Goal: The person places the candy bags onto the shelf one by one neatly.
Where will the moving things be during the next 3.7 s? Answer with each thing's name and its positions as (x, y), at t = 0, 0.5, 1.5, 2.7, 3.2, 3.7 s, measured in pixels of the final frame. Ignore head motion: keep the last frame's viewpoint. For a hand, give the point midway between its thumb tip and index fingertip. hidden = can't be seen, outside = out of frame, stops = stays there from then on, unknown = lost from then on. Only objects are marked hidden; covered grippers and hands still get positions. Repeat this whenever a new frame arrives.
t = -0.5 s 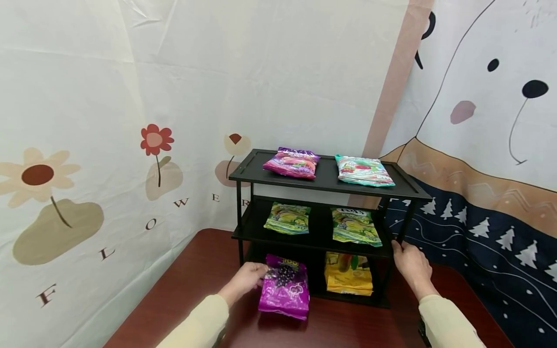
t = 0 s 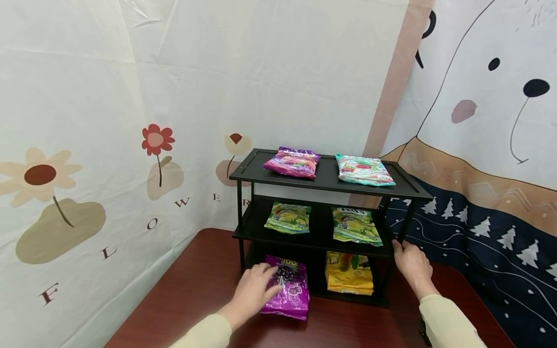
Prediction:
purple grape candy bag: (285, 286) (285, 287) (284, 273) (284, 273) (284, 265) hidden
left hand: (272, 279) (281, 313) (276, 289) (278, 313) (278, 302) unknown

